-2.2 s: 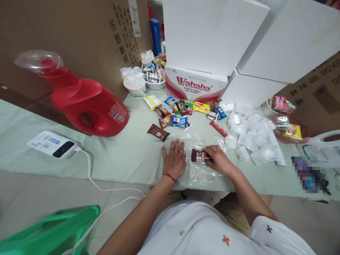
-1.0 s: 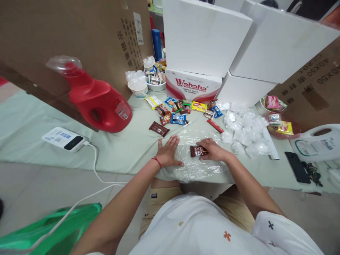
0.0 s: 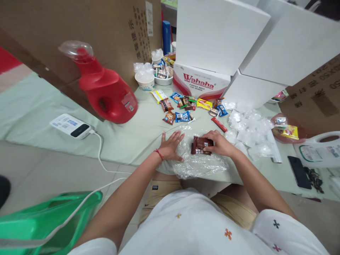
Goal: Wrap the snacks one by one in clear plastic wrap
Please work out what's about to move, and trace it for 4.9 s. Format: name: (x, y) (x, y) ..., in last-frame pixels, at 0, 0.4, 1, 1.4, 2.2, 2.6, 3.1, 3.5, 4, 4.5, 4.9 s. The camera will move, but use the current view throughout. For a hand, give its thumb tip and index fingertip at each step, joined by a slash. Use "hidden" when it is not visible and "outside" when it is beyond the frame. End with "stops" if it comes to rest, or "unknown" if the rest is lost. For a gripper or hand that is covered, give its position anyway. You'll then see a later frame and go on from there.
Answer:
dark brown chocolate snack packet: (202, 143) (199, 148) (200, 150) (200, 150) (200, 150) (200, 150) (200, 150) (196, 148) (195, 148) (196, 149) (201, 146)
clear plastic wrap sheet: (201, 160) (199, 159) (199, 158) (199, 159) (201, 147) (200, 147) (201, 147) (203, 144) (196, 142) (198, 145) (198, 147)
left hand: (183, 161)/(184, 134) (183, 160)/(184, 134) (180, 149)/(181, 137) (185, 176)/(188, 164) (182, 150)/(180, 151) (184, 145)/(183, 147) (192, 145)/(185, 129) (188, 139)/(188, 141) (190, 126)/(189, 121) (200, 132)/(200, 134) (199, 153)/(199, 155)
right hand: (204, 149)/(202, 138) (204, 154)/(201, 147) (212, 158)/(209, 147) (218, 171)/(214, 167) (221, 146)/(218, 148) (217, 150)/(213, 150) (215, 146)/(213, 148) (202, 154)/(196, 147) (195, 152)/(193, 143) (199, 148)/(197, 140) (200, 150)/(203, 140)

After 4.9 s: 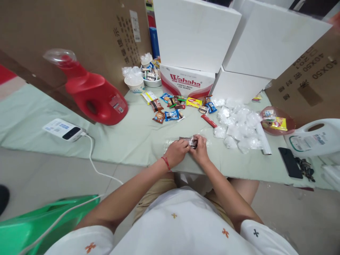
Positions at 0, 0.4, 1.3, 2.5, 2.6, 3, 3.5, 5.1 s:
clear plastic wrap sheet: (187, 143) (191, 144) (183, 146) (187, 145) (187, 146) (191, 144) (193, 140) hidden
left hand: (188, 149)/(188, 151) (186, 152)/(194, 148) (174, 148)/(179, 146) (183, 146)/(182, 149) (185, 143)/(187, 146) (192, 155)/(193, 143) (192, 142)/(190, 137) (179, 155)/(177, 150)
right hand: (189, 146)/(192, 137) (219, 130)/(219, 125) (185, 140)/(183, 140) (187, 152)/(183, 145) (191, 151)/(185, 143) (196, 153)/(192, 135) (204, 146)/(203, 137) unknown

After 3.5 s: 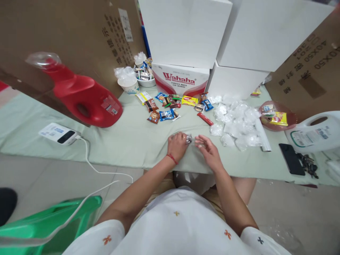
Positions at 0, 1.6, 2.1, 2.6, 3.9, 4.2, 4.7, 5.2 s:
dark brown chocolate snack packet: (188, 140) hidden (279, 111) (278, 108) stops
dark brown chocolate snack packet: (188, 139) hidden (279, 111) (278, 107) stops
clear plastic wrap sheet: (188, 139) hidden (279, 111) (278, 108) stops
clear plastic wrap sheet: hidden hidden hidden hidden (235, 125) (219, 138) (197, 150) (197, 148)
left hand: (187, 141)/(186, 137) (175, 155)/(172, 150) (175, 154)/(173, 149) (175, 155)/(174, 152) (169, 151)/(170, 147) (184, 145)/(187, 146) (200, 149)/(199, 151) (192, 146)/(190, 150)

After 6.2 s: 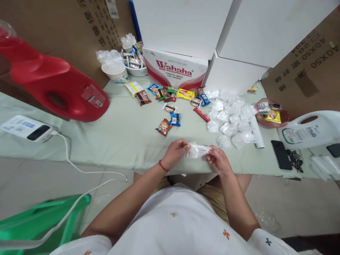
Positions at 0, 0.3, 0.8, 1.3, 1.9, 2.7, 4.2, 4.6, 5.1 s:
clear plastic wrap sheet: (197, 150) (196, 153) (195, 145) (191, 145) (186, 151) (188, 155) (182, 149) (183, 152) (179, 154)
left hand: (193, 145)/(189, 148) (193, 144)/(190, 148) (179, 135)/(175, 141) (178, 137)/(177, 141) (162, 133)/(159, 137) (168, 138)/(167, 144) (169, 157)/(170, 145) (167, 152)/(170, 147) (164, 138)/(160, 139)
right hand: (208, 150)/(210, 153) (207, 148)/(205, 146) (215, 152)/(215, 154) (199, 145)/(204, 136) (215, 160)/(211, 152) (198, 141)/(197, 144) (193, 155)/(194, 142) (197, 156)/(195, 146) (185, 151)/(184, 141)

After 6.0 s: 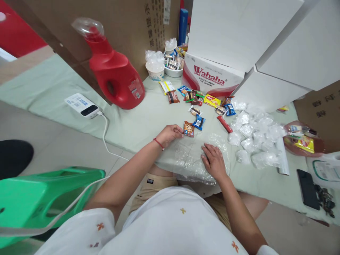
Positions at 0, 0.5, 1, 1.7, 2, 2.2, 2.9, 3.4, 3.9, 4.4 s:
clear plastic wrap sheet: (195, 159) (196, 160) (201, 161) (195, 157) (196, 154) (194, 153) (193, 154) (184, 153) (190, 151) (190, 151)
brown cookie packet: (189, 129) (188, 129) (188, 129) (187, 125) (204, 116) (181, 92) (204, 121) (187, 144) stops
blue snack packet: (199, 123) (199, 123) (196, 125) (217, 118) stops
reddish brown snack packet: (173, 97) (173, 97) (173, 97) (173, 97) (173, 97) (173, 97) (201, 121) (183, 144) stops
left hand: (185, 138)/(182, 133) (185, 142)/(186, 139) (185, 157)/(189, 148) (181, 144)/(185, 136) (181, 143)/(186, 136) (181, 143)/(186, 136) (180, 137)/(184, 130) (177, 132)/(181, 126) (175, 140)/(179, 134) (169, 142)/(175, 136)
right hand: (203, 156)/(201, 147) (203, 158)/(201, 148) (197, 127)/(196, 120) (184, 127)/(191, 121) (200, 117)/(204, 112) (179, 95)/(184, 92) (203, 129)/(200, 113) (189, 153)/(187, 134) (213, 123)/(215, 119) (224, 104)/(229, 102)

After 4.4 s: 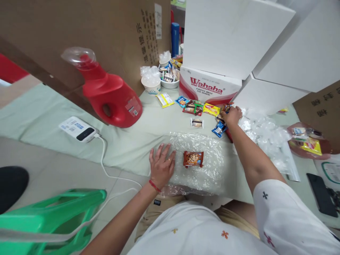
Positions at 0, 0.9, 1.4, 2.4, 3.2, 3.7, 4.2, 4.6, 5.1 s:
clear plastic wrap sheet: (195, 165) (195, 165) (195, 161) (196, 152) (197, 155) (200, 160) (196, 162) (203, 162) (193, 160)
brown cookie packet: (193, 159) (196, 158) (196, 161) (196, 161) (199, 165) (198, 164) (197, 162) (203, 162) (195, 161)
reddish brown snack packet: (188, 159) (188, 159) (188, 159) (188, 159) (196, 167) (196, 167) (191, 163) (200, 163) (189, 164)
small dark brown snack packet: (226, 109) (196, 158) (197, 161) (197, 161) (202, 160) (200, 159) (197, 159) (205, 162) (196, 159)
left hand: (173, 159)/(178, 151) (183, 206)/(185, 189) (170, 182)/(174, 183) (179, 152)/(180, 144) (196, 159)/(199, 157) (196, 161)/(198, 160) (181, 156)/(180, 153) (200, 154)/(194, 158) (182, 156)/(174, 150)
right hand: (224, 111)/(230, 108) (199, 167)/(193, 150) (213, 188)/(208, 183) (214, 154)/(217, 161) (197, 140)/(196, 131) (199, 147)/(197, 149) (195, 175)/(190, 173) (194, 175)/(190, 174) (194, 173)/(187, 161)

